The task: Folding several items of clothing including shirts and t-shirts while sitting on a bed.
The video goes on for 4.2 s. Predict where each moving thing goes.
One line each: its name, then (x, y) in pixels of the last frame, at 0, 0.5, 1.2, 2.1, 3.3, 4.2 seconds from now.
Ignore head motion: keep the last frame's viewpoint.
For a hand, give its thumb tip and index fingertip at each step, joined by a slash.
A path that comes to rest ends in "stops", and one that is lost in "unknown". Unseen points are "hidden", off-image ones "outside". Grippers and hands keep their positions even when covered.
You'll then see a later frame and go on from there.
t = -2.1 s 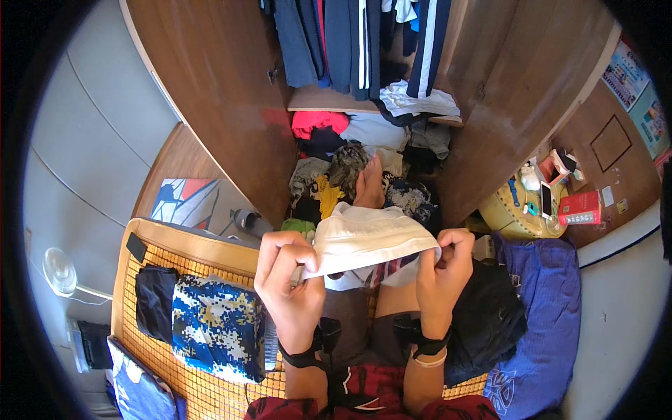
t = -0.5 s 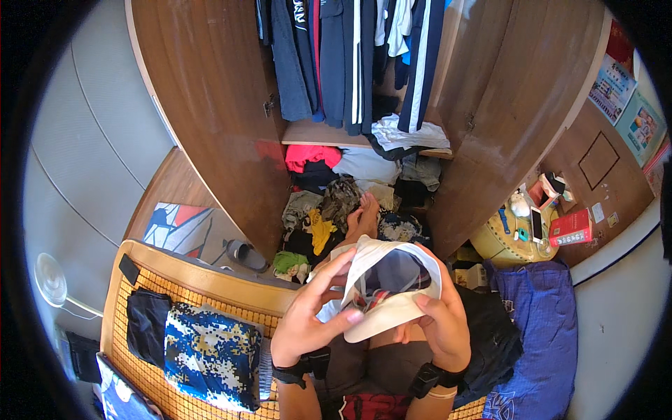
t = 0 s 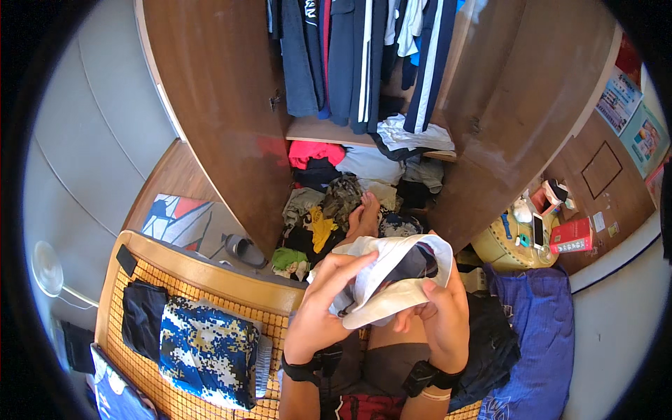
light blue short-sleeved shirt with white collar and plaid trim: (388, 278) (385, 281) (394, 294) (407, 308) (400, 316) (429, 183)
left hand: (380, 311)/(374, 253) (357, 303)/(370, 280) (370, 311)/(372, 295) (364, 320)/(359, 304) (368, 304)/(365, 277) (419, 64)/(417, 54)
right hand: (427, 281)/(425, 242) (412, 311)/(430, 251) (418, 302)/(439, 265) (429, 328)/(448, 251) (422, 335)/(424, 265) (502, 93)/(505, 92)

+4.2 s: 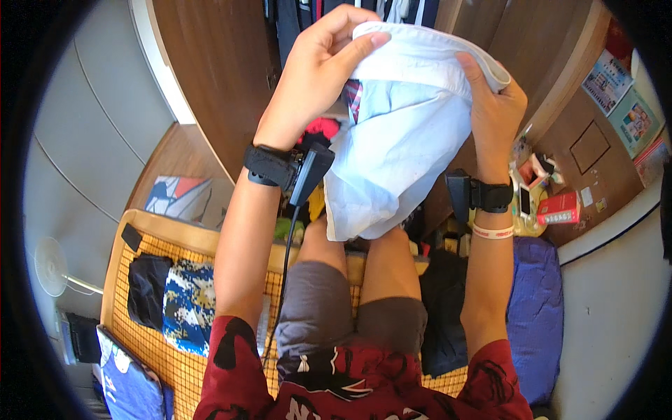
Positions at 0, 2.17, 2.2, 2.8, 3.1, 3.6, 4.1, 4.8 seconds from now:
light blue short-sleeved shirt with white collar and plaid trim: (399, 131) (397, 133) (404, 142) (417, 143) (420, 157) (426, 184) (418, 203) (392, 185)
left hand: (384, 40)/(383, 32) (378, 8)/(367, 9) (390, 11)/(380, 12) (410, 21)/(409, 29) (418, 70)/(403, 64) (400, 79)/(427, 102) (429, 182)/(431, 154) (365, 98)/(370, 86)
right hand: (460, 59)/(466, 60) (343, 320)/(352, 314) (303, 333)/(310, 326) (485, 111)/(502, 83) (500, 114)/(487, 102) (511, 111)/(486, 103) (492, 114)/(462, 110) (461, 128)/(444, 116)

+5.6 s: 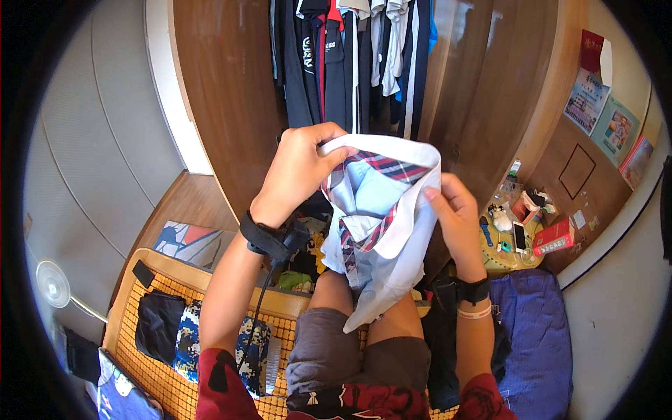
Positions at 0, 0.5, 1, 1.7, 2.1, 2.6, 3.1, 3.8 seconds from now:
light blue short-sleeved shirt with white collar and plaid trim: (378, 226) (375, 220) (369, 224) (383, 228) (369, 229) (380, 208) (380, 199) (380, 222)
left hand: (347, 151)/(345, 146) (360, 131)/(362, 123) (341, 133)/(347, 133) (342, 154)/(350, 162) (344, 213)/(353, 191) (362, 143)/(370, 148) (374, 99)/(371, 122) (391, 133)/(392, 136)
right hand: (427, 191)/(421, 182) (399, 235)/(420, 189) (396, 229)/(408, 222) (448, 157)/(440, 171) (445, 182)/(430, 159) (428, 154)/(436, 133) (406, 110)/(417, 107) (400, 123)/(400, 117)

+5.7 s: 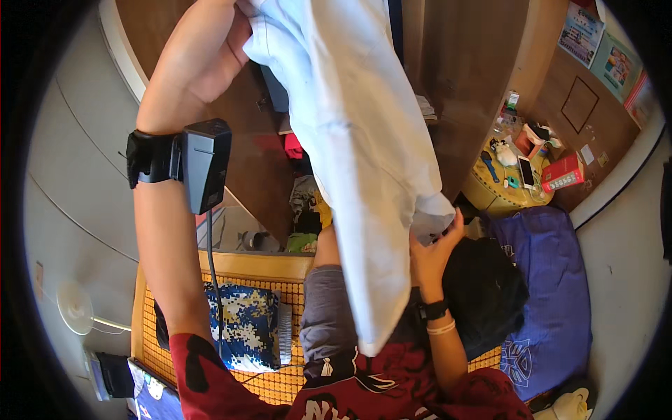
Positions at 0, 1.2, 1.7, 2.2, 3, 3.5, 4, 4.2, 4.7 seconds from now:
light blue short-sleeved shirt with white collar and plaid trim: (362, 147) hidden (408, 113) (315, 145) (368, 294) (369, 294) (384, 293) (373, 295) (368, 289)
right hand: (409, 227)/(454, 211) (449, 248)/(397, 218) (402, 214)/(399, 202) (428, 158)/(422, 150) (508, 235)/(502, 231) (477, 268)/(455, 267) (398, 330)/(366, 308) (434, 345)/(402, 320) (444, 288)/(438, 270)

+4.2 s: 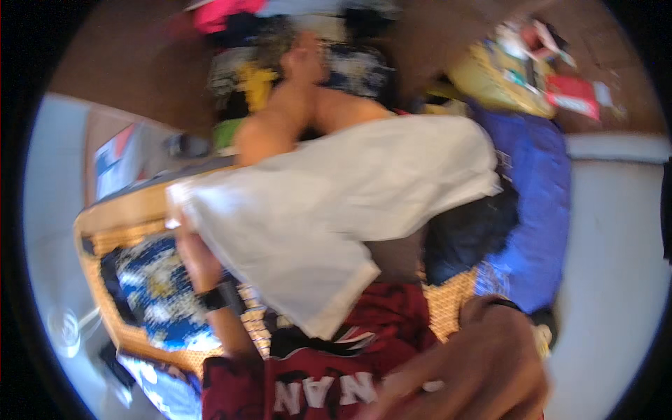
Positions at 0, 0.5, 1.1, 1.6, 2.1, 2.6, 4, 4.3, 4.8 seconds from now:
light blue short-sleeved shirt with white collar and plaid trim: (331, 199) (325, 206) (315, 212) (315, 212) (321, 211) (325, 211) (310, 216) (306, 213) (306, 225)
left hand: (184, 210)/(198, 200) (195, 198)/(203, 188) (196, 200)/(205, 192) (197, 203)/(201, 193) (192, 205)/(197, 195) (194, 206)/(197, 195) (199, 203)/(201, 191) (195, 204)/(203, 192) (193, 205)/(207, 189)
right hand: (448, 410)/outside (431, 206)/(425, 181) (394, 214)/(390, 194) (412, 188)/(413, 175) (452, 206)/(439, 188) (486, 184)/(478, 169) (376, 257)/(378, 259) (395, 236)/(357, 231) (332, 302)/(328, 293)

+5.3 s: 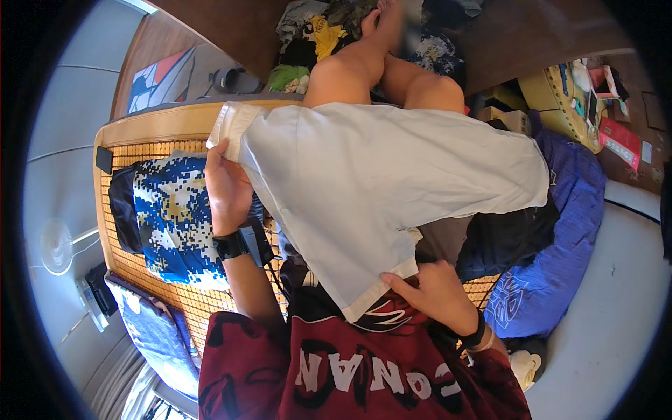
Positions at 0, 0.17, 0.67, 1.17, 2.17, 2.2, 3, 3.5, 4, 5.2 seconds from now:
light blue short-sleeved shirt with white collar and plaid trim: (373, 178) (374, 177) (380, 178) (368, 177) (365, 170) (364, 171) (368, 154) (372, 156) (384, 160) (324, 159)
left hand: (223, 139)/(240, 121) (236, 133)/(246, 120) (251, 154)/(247, 133) (238, 150)/(235, 132) (243, 143)/(244, 124) (243, 144)/(244, 125) (242, 144)/(242, 127) (241, 145)/(240, 128) (236, 146)/(237, 133) (174, 140)/(181, 127)
right hand: (389, 278)/(409, 283) (407, 269)/(429, 270) (382, 191)/(383, 134) (500, 177)/(514, 154) (375, 278)/(351, 261) (379, 277)/(356, 261) (398, 132)/(402, 117) (390, 150)/(378, 116) (452, 196)/(460, 166) (441, 173)/(467, 138)

